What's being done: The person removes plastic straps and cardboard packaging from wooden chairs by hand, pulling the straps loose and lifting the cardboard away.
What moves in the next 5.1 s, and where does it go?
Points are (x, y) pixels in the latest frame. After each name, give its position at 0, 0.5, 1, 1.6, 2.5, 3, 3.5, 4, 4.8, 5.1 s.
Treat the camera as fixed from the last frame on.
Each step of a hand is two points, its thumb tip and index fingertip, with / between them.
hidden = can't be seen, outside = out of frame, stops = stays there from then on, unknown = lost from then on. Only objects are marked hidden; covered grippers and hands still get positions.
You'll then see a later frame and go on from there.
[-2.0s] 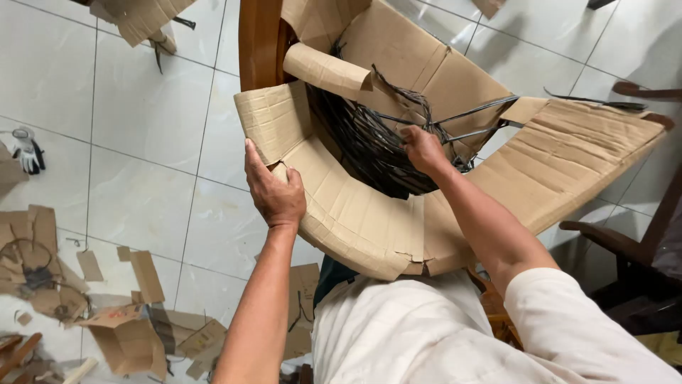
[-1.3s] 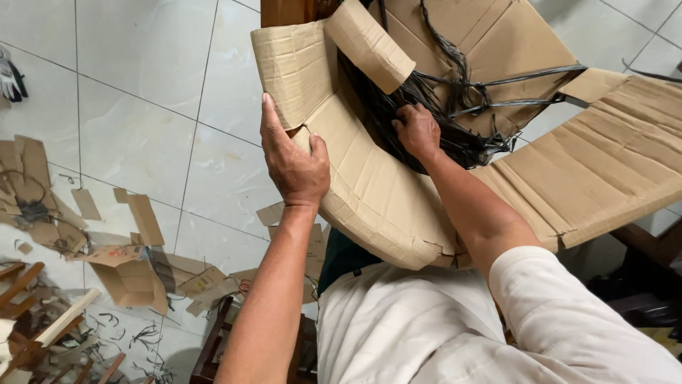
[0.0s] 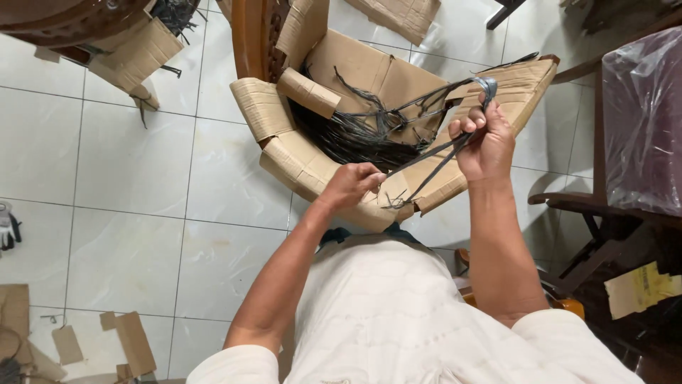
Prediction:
black plastic strap: (442, 165) (471, 160) (498, 177) (560, 148) (515, 175) (537, 173) (532, 167) (554, 160) (532, 157) (507, 154)
black plastic strap: (424, 156) (451, 154) (364, 174) (341, 202) stops
left hand: (384, 178)/(384, 181) (447, 182)/(444, 165) (366, 204)/(370, 211) (336, 258)/(311, 251) (525, 147)/(531, 157) (521, 129)/(526, 138) (547, 152)/(544, 155) (532, 137)/(499, 133) (537, 76)/(508, 95) (460, 114)/(453, 121)
right hand: (492, 102)/(483, 98) (506, 100)/(495, 95) (499, 140)/(486, 145) (562, 146)/(547, 152) (540, 232)/(532, 212) (550, 191)/(535, 193) (529, 176)/(528, 153) (559, 169)/(546, 169) (540, 166)/(534, 166) (489, 152)/(484, 156)

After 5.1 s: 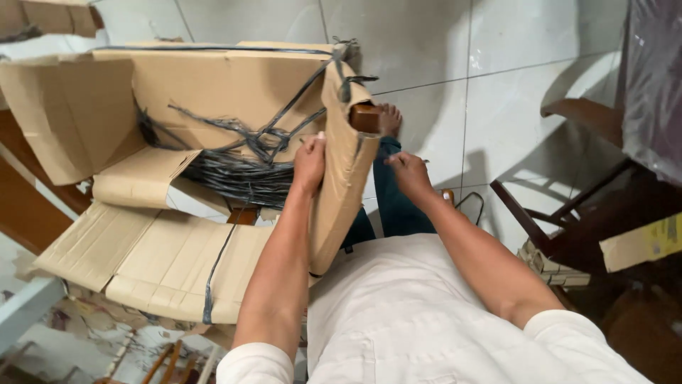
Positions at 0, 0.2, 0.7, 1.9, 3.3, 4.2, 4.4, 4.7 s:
black plastic strap: (410, 161) (307, 142) (330, 119) (347, 188) (373, 177) (355, 172) (344, 172) (345, 174)
left hand: (325, 136)/(328, 136) (325, 137)/(328, 135) (320, 119)/(327, 119) (361, 189)/(368, 180) (355, 173)/(350, 179) (353, 156)/(347, 166) (346, 147)/(351, 162) (349, 155)/(341, 144)
right hand: (390, 157)/(387, 160) (361, 156)/(359, 160) (367, 160)/(365, 164) (364, 204)/(381, 205) (403, 172)/(398, 167) (353, 175)/(359, 172) (350, 183)/(348, 179) (356, 190)/(359, 189)

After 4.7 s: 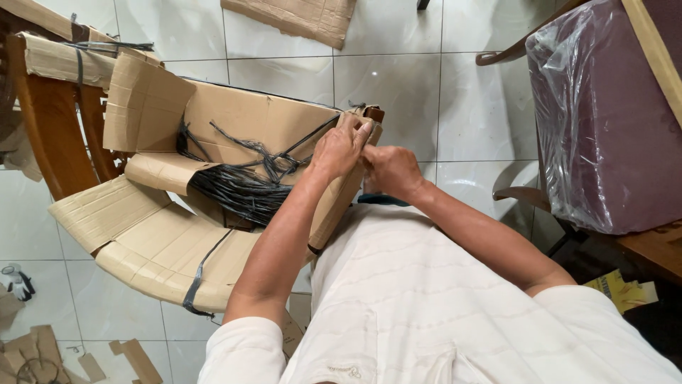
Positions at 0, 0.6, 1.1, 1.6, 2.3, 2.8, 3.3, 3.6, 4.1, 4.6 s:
black plastic strap: (361, 147) (360, 155) (355, 155) (355, 155) (353, 151) (352, 152) (366, 159) (374, 156) (361, 144) (361, 147)
left hand: (370, 124)/(361, 129) (366, 164)/(355, 156) (350, 174)/(350, 181) (366, 168)/(361, 163) (356, 155)/(357, 159) (355, 159)/(355, 164) (348, 151)/(352, 153) (369, 152)/(368, 148) (367, 150)/(366, 148) (363, 145)/(362, 147)
right hand: (366, 164)/(369, 162) (363, 156)/(357, 157) (365, 156)/(362, 159) (364, 154)/(362, 156) (365, 152)/(363, 155) (366, 152)/(364, 153) (395, 160)/(395, 169) (391, 152)/(390, 159) (369, 142)/(360, 136) (373, 145)/(368, 146)

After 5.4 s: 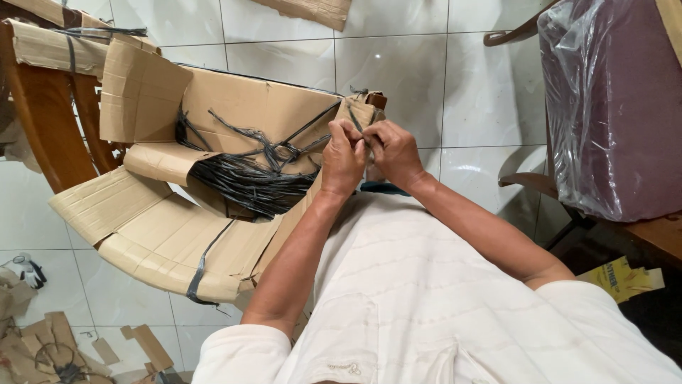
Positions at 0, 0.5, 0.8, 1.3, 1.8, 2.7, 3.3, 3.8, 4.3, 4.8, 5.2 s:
black plastic strap: (358, 126) (362, 137) (361, 138) (358, 135) (364, 137) (336, 161) (336, 161) (336, 161) hidden hidden hidden
black plastic strap: (197, 277) (197, 277) (197, 277) (197, 277) (197, 277) (193, 268) (197, 267) (257, 298) (268, 363) (255, 343) (285, 358)
left hand: (361, 143)/(351, 128) (361, 140)/(357, 136) (357, 142)/(356, 141) (366, 144)/(361, 140) (361, 145)/(356, 148) (208, 273)/(192, 266) (215, 260)/(219, 263) (279, 316)/(289, 298) (290, 343)/(294, 339) (244, 279)/(250, 282) (280, 328)/(278, 328)
right hand: (366, 135)/(364, 134) (366, 141)/(365, 139) (368, 138)/(365, 140) (368, 139)/(365, 140) (371, 138)/(371, 138) (432, 218)/(431, 216) (306, 252)/(302, 245) (292, 299)/(282, 299) (291, 352)/(290, 336) (279, 341)/(269, 342) (268, 345)/(265, 336)

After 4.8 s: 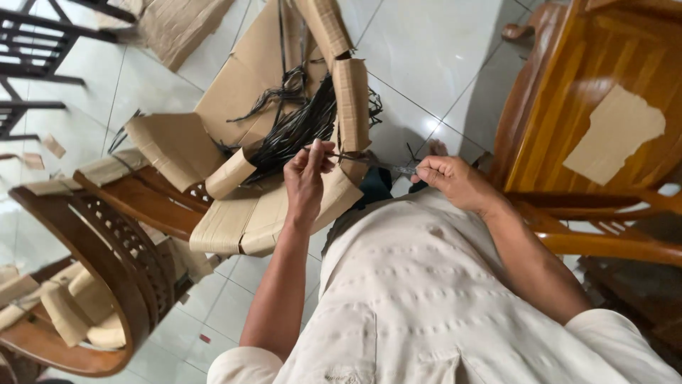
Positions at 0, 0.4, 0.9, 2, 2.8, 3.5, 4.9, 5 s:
black plastic strap: (373, 161) (445, 125) (490, 100) (364, 104) (338, 139) (315, 144) (318, 139) (316, 150)
left hand: (320, 141)/(333, 145) (396, 146)/(399, 153) (314, 92)/(324, 104) (327, 117)/(324, 135) (321, 131)/(328, 142) (355, 142)/(354, 139) (341, 110)/(337, 112) (336, 109)/(336, 106)
right hand: (416, 167)/(412, 179) (397, 163)/(391, 166) (462, 142)/(450, 139) (354, 134)/(348, 128) (377, 140)/(378, 145) (346, 125)/(351, 130) (348, 135)/(351, 137) (345, 136)/(345, 137)

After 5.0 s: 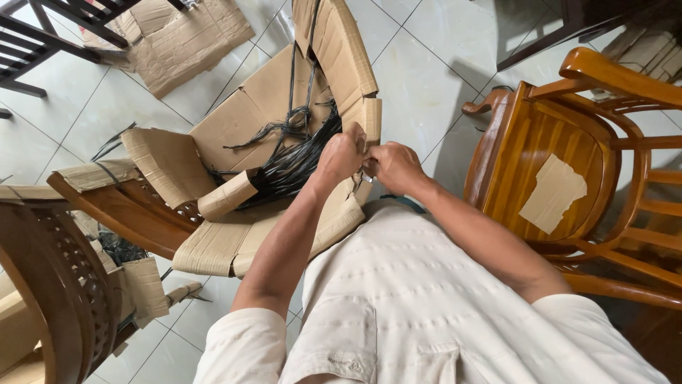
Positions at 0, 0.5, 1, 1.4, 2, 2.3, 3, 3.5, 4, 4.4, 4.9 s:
black plastic strap: (365, 165) (368, 168) (363, 168) (366, 169) (367, 166) (364, 165) (373, 162) (372, 157) stops
left hand: (363, 140)/(361, 139) (367, 168)/(362, 166) (360, 165)/(360, 172) (358, 150)/(359, 158) (359, 170)/(356, 170) (348, 169)/(346, 173) (377, 169)/(377, 161) (377, 167)/(376, 165) (360, 152)/(356, 143) (368, 166)/(362, 141) (368, 166)/(365, 140)
right hand: (371, 163)/(371, 165) (372, 159)/(370, 163) (372, 162)/(372, 164) (373, 160)/(372, 163) (372, 162)/(373, 165) (383, 170)/(383, 172) (383, 161)/(382, 165) (381, 156)/(375, 159) (375, 158)/(375, 161) (373, 157)/(376, 154) (374, 161)/(374, 159)

